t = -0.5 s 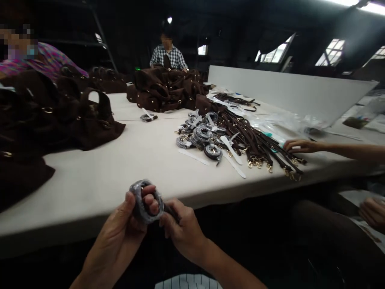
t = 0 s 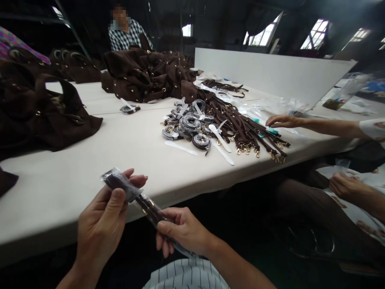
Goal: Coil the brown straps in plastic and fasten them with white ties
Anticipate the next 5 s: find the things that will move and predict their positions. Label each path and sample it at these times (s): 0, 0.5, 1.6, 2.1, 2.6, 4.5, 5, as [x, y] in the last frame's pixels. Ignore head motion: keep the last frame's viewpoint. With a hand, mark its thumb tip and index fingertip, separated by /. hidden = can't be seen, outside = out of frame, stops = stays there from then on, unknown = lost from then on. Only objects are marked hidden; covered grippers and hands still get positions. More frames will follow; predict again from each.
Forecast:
brown strap in clear plastic sleeve: [134, 195] [147, 209] [157, 235] [129, 239] [127, 207] hidden [158, 240]
left hand: [124, 187]/[130, 174] [146, 214]/[153, 203] [150, 253]/[163, 250] unknown
right hand: [159, 223]/[150, 224] [164, 224]/[160, 219] [186, 184]/[173, 179] [154, 229]/[144, 203] [151, 225]/[140, 226] unknown

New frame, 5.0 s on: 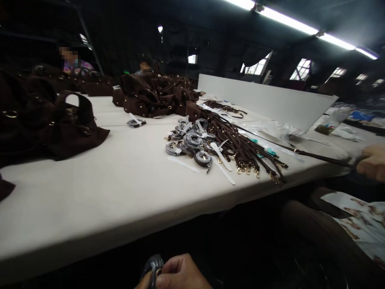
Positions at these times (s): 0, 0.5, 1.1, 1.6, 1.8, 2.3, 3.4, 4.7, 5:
brown strap in clear plastic sleeve: [153, 269] [154, 276] [154, 273] [164, 260] [164, 255] [161, 257] [158, 230] hidden [120, 237]
white plastic tie: [183, 164] [183, 164] [183, 164] [183, 164] [183, 164] [183, 164] [183, 164] [150, 196] [135, 249]
right hand: [156, 284]/[158, 282] [158, 282]/[154, 281] [157, 286]/[157, 281] [169, 260]/[167, 264] [172, 257]/[168, 261] [172, 253]/[165, 259] [167, 231]/[162, 237] [147, 204]/[153, 195] [130, 237]/[129, 246]

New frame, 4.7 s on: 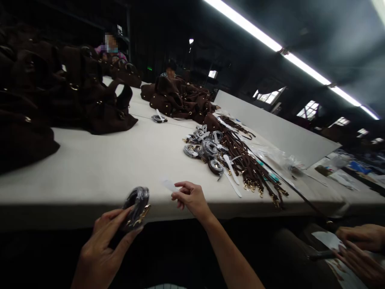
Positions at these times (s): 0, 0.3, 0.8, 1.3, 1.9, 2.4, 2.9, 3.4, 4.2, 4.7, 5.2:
brown strap in clear plastic sleeve: hidden [150, 213] [168, 219] [171, 221] [170, 222] [174, 220] [175, 218] [176, 213] [174, 190] [171, 188] [170, 189]
white plastic tie: [171, 187] [160, 227] [166, 214] [163, 215] [167, 216] [173, 215] [173, 221] [180, 222] [175, 191] [170, 186] [170, 185]
right hand: [171, 193]/[174, 187] [159, 215]/[154, 223] [173, 217]/[165, 214] [171, 220]/[165, 217] [180, 254]/[168, 222] [181, 227]/[173, 217] [179, 226]/[172, 221] [184, 225]/[189, 223] [183, 196]/[176, 193] [174, 186]/[173, 187] [172, 185]/[173, 188]

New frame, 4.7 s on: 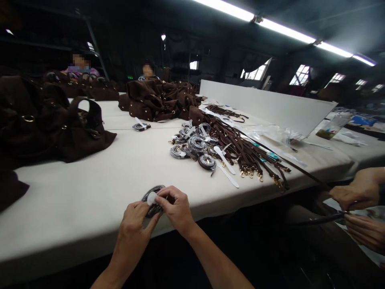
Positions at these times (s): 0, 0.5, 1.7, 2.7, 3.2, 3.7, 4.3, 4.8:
brown strap in clear plastic sleeve: [154, 201] [153, 201] [155, 212] [143, 215] [146, 213] [147, 219] [140, 211] [140, 211]
white plastic tie: [152, 198] [153, 197] [154, 197] [151, 209] [149, 200] [148, 205] [141, 199] [141, 200]
left hand: [159, 212]/[156, 206] [157, 210]/[153, 200] [148, 199]/[153, 203] [156, 207]/[152, 203] [152, 200]/[149, 202] [149, 199]/[147, 201] [135, 196]/[128, 197] [134, 198]/[127, 200]

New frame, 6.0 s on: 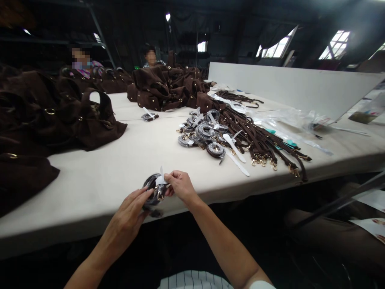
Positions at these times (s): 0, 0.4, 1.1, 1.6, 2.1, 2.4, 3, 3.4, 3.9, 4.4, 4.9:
white plastic tie: [161, 180] [162, 179] [159, 182] [161, 181] [161, 180] [161, 178] [164, 179] [164, 179] [165, 177] [170, 174] [169, 176]
left hand: [146, 210]/[152, 193] [143, 213]/[158, 210] [146, 204]/[145, 206] [159, 202]/[152, 204] [161, 201]/[156, 202] [162, 197]/[158, 184] [166, 194]/[167, 179] [161, 193]/[162, 180] [156, 186]/[151, 178] [164, 192]/[165, 179] [159, 185]/[158, 195]
right hand: [164, 174]/[167, 182] [164, 175]/[167, 181] [164, 178]/[168, 185] [166, 178]/[170, 185] [167, 177]/[170, 184] [167, 178]/[170, 186] [167, 178]/[170, 185] [166, 176]/[167, 184] [169, 175]/[167, 180] [175, 171]/[173, 180] [175, 170]/[173, 180]

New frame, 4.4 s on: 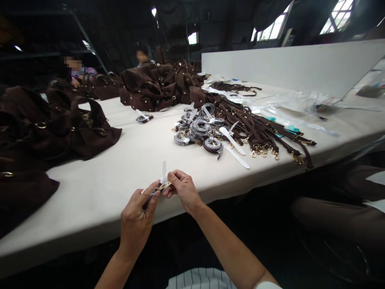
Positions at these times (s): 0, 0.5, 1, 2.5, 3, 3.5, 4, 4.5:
brown strap in clear plastic sleeve: [154, 193] [156, 196] [156, 197] [146, 197] [149, 192] stops
white plastic tie: [164, 176] [163, 178] [161, 179] [157, 181] [154, 183] [157, 181] [155, 183] [158, 188]
left hand: [159, 195]/[159, 182] [153, 189]/[153, 199] [156, 190]/[153, 197] [149, 196]/[146, 188] [153, 192]/[148, 194] [155, 187]/[151, 191] [150, 189]/[148, 191] [151, 198]/[148, 193]
right hand: [168, 172]/[168, 181] [168, 171]/[168, 182] [167, 173]/[166, 183] [162, 179]/[161, 187] [160, 180]/[161, 192] [160, 180]/[161, 187] [159, 181]/[159, 181] [163, 185]/[162, 184]

